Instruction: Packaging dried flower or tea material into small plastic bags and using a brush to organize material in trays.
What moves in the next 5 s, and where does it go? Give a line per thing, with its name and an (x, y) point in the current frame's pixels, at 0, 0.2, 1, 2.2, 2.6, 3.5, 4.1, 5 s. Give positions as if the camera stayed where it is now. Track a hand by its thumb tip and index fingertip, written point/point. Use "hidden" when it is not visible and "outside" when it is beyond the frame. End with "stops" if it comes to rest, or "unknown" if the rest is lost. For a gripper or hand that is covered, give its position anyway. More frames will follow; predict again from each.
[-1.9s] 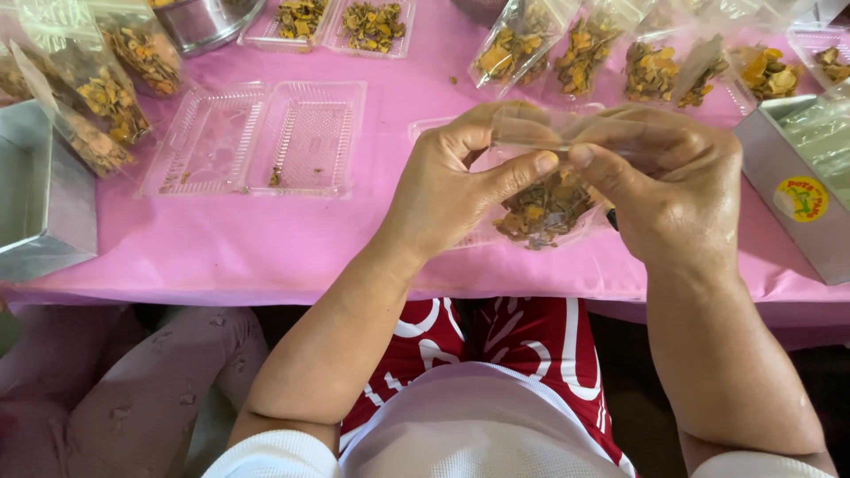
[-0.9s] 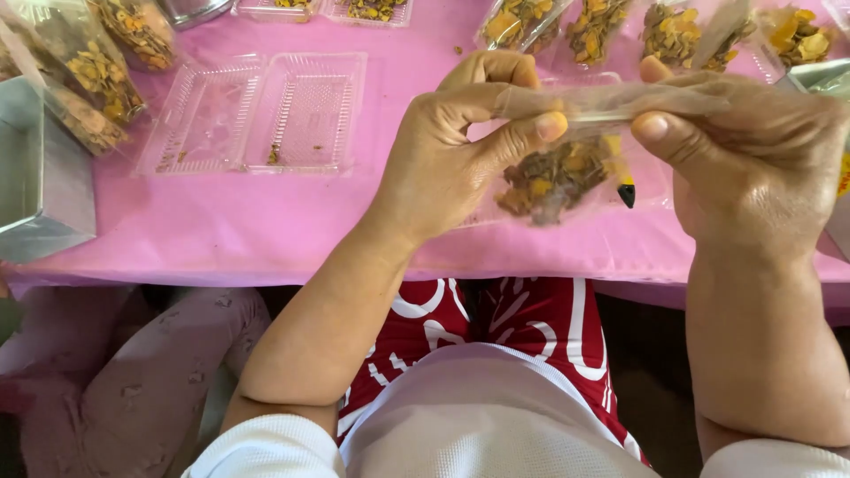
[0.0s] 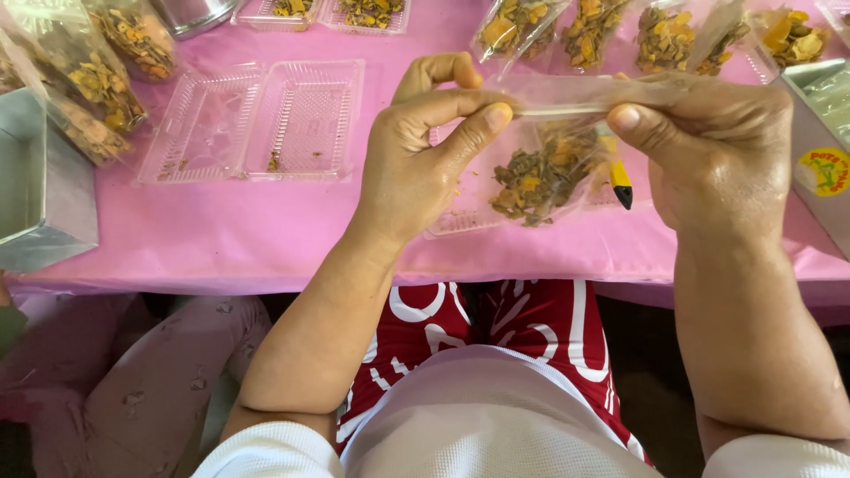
clear zip bag of dried slices: (555, 159) (551, 151) (519, 110) (522, 125) (578, 145) (660, 127) (649, 138) (762, 78)
left hand: (501, 115)/(513, 97) (497, 108)/(517, 103) (500, 93)/(514, 23) (543, 243)/(574, 109) (569, 257)/(577, 98) (562, 174)/(577, 122) (568, 184)/(573, 170) (452, 251)/(462, 220)

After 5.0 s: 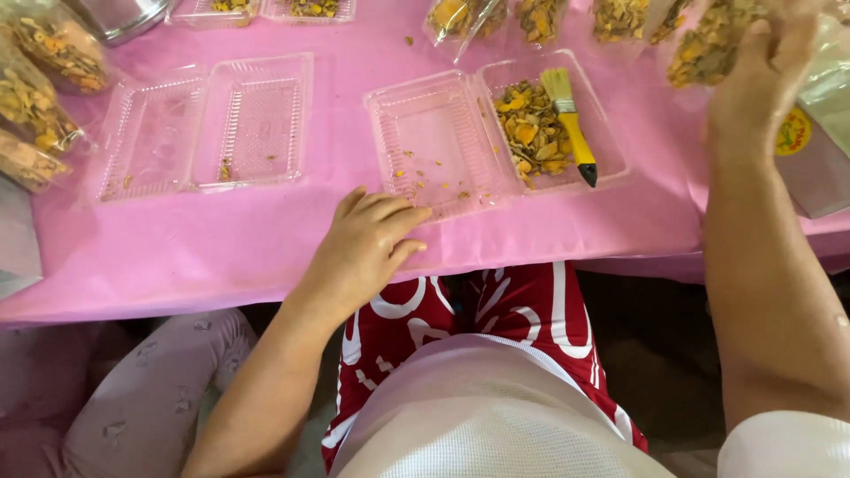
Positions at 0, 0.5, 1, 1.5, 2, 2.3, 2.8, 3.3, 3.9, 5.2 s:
clear zip bag of dried slices: (717, 40) (682, 53) (676, 63) stops
yellow paintbrush with black tip: (570, 126) (570, 126) (570, 126) (562, 167) (566, 107) (579, 141) (558, 121) (561, 117) (600, 129) (550, 140)
open clear clamshell tray with dried slices: (491, 133) (488, 142) (484, 156) (475, 166) (474, 167) (482, 182) (485, 177) stops
left hand: (422, 247)/(429, 213) (403, 245)/(428, 231) (392, 261)/(414, 250) (380, 269)/(399, 265) (439, 281)/(457, 243) (418, 261)/(466, 251) (419, 258)/(467, 246) (421, 255)/(468, 243) (424, 255)/(467, 241) (429, 255)/(468, 243)
right hand: (767, 30)/(760, 21) (686, 73)/(707, 36) (702, 108)/(706, 74) (586, 197)/(561, 199) (554, 113)/(569, 97) (590, 138)/(609, 126) (559, 120)/(578, 111) (568, 123)/(580, 113) (616, 113)/(634, 111) (547, 144)/(549, 138)

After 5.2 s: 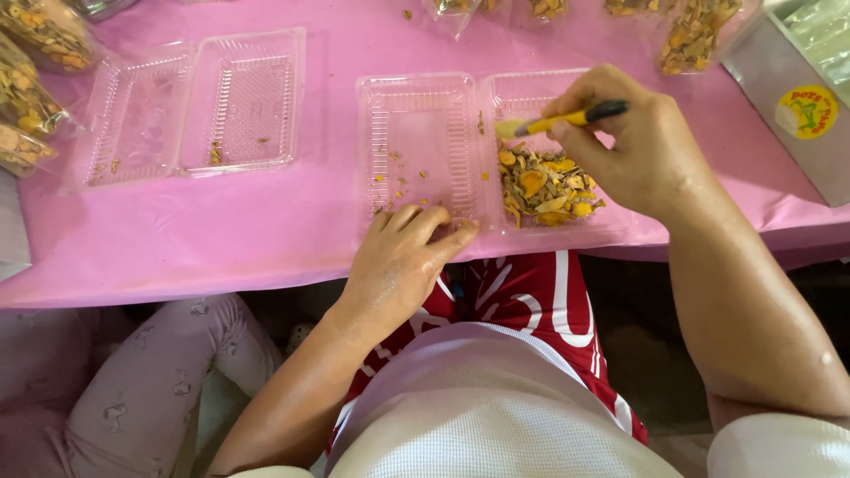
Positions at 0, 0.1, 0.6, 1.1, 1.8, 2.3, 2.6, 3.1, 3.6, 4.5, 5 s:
yellow paintbrush with black tip: (560, 121) (580, 133) (581, 129) (632, 118) (703, 141) (708, 131) (671, 181) (715, 88) (697, 125) (715, 165) (684, 185)
orange dried slice: hidden hidden hidden hidden hidden (531, 147) (533, 139) (531, 95) (498, 109) (399, 157) (399, 157)
left hand: (429, 242)/(469, 230) (432, 244)/(472, 228) (426, 247)/(470, 229) (446, 255)/(466, 231) (519, 173)/(518, 194) (516, 145)/(538, 114) (524, 137)/(529, 99) (522, 96)/(520, 51) (485, 97)/(497, 78) (526, 171)/(535, 196) (543, 139)/(542, 145)
right hand: (555, 126)/(557, 119) (571, 133)/(577, 124) (584, 128)/(587, 118) (625, 120)/(626, 116) (736, 135)/(741, 128) (769, 140)/(759, 128) (686, 162)/(689, 163) (801, 109)/(739, 90) (778, 112)/(738, 114) (797, 160)/(765, 158) (714, 194)/(714, 188)

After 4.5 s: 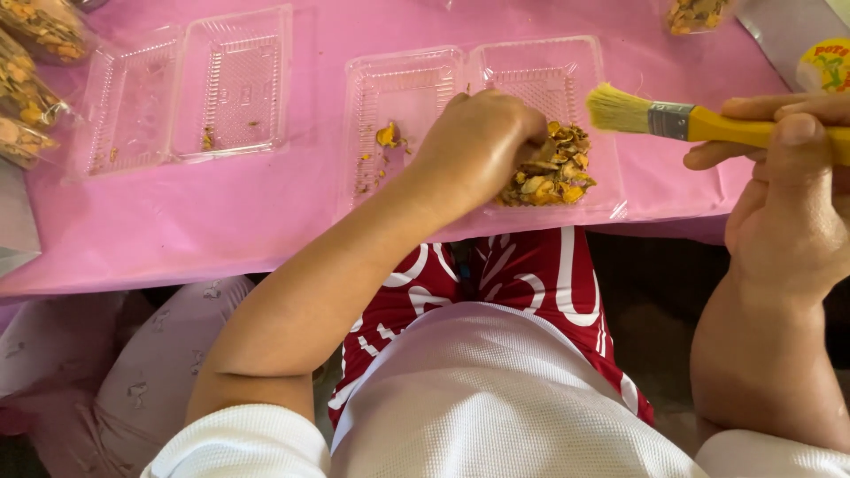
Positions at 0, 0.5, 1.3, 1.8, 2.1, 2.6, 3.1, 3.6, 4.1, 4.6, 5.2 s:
yellow paintbrush with black tip: (717, 126) (673, 147) (714, 149) (721, 156) (707, 142) (677, 128) (729, 132) (731, 146) (671, 162) (706, 160) (687, 165)
small brownish dried slice: hidden (534, 99) (456, 128) (410, 145) stops
long tan dried slice: hidden hidden hidden (562, 130) (535, 114) (542, 112) (467, 116) (405, 119) stops
yellow dried slice: hidden hidden hidden hidden hidden hidden hidden hidden hidden (469, 83) (408, 127)
left hand: (517, 142)/(526, 168) (533, 106)/(533, 113) (474, 117)/(479, 144) (537, 126)/(539, 148) (524, 128)/(532, 122) (521, 124)/(535, 114) (380, 144)/(385, 145) (522, 155)/(524, 181) (525, 140)/(547, 139) (464, 99)/(465, 105) (513, 125)/(511, 154)
right hand: (806, 115)/(774, 116) (704, 156)/(707, 150) (788, 138)/(763, 141) (799, 173)/(777, 161) (748, 154)/(750, 142) (732, 107)/(735, 105) (809, 119)/(790, 118) (810, 131)/(789, 137) (703, 166)/(704, 166) (748, 149)/(746, 159) (727, 157)/(728, 162)

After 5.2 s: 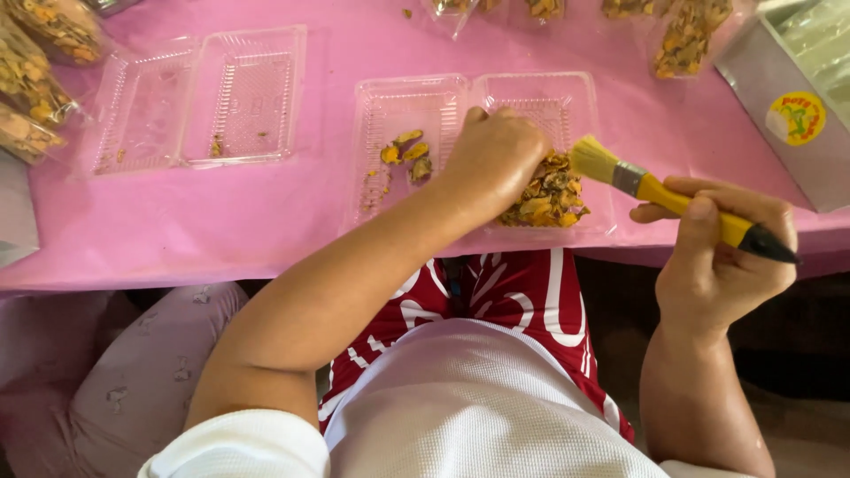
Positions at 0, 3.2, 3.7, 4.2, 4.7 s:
yellow paintbrush with black tip: (671, 198) (536, 161) (536, 161) (536, 161) (559, 149)
left hand: (513, 151)/(511, 178) (321, 217)/(344, 209) (322, 213)/(342, 205) (370, 209)/(389, 203) (508, 185)/(495, 198)

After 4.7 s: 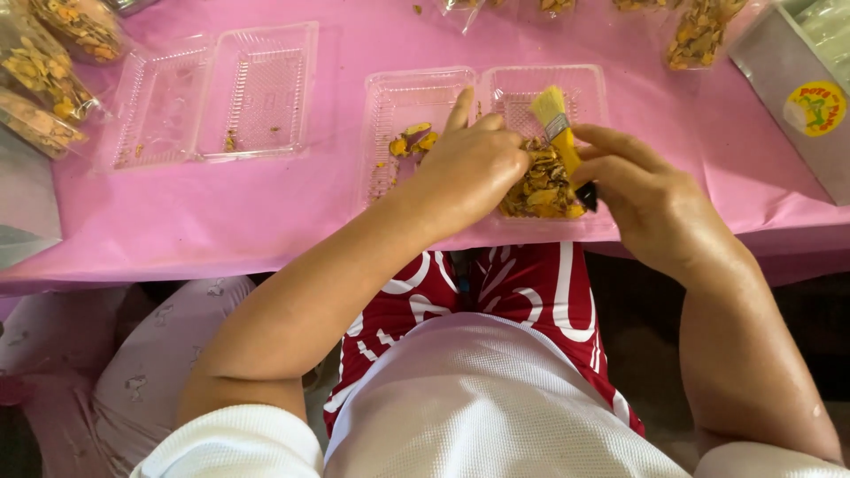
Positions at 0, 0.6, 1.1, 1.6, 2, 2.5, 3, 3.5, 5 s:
yellow paintbrush with black tip: (564, 146) (705, 165) (715, 180) (694, 183) (715, 174) (658, 189) (705, 179) (725, 177) (706, 162)
pointed orange dried slice: hidden hidden hidden (561, 137) (552, 134) (553, 104) (514, 90) hidden hidden
left hand: (514, 183)/(501, 195) (538, 199)/(532, 199) (528, 155)/(530, 195) (554, 141)/(558, 148) (549, 141)/(554, 141) (545, 114)/(548, 110) (503, 102)/(505, 104) (491, 159)/(478, 175) (541, 123)/(545, 103)
right hand: (601, 183)/(575, 183) (768, 190)/(797, 173) (776, 206)/(813, 192) (751, 205)/(790, 202) (773, 197)/(809, 194) (720, 186)/(748, 177) (776, 190)/(796, 179) (815, 200)/(786, 190) (771, 187)/(790, 171)

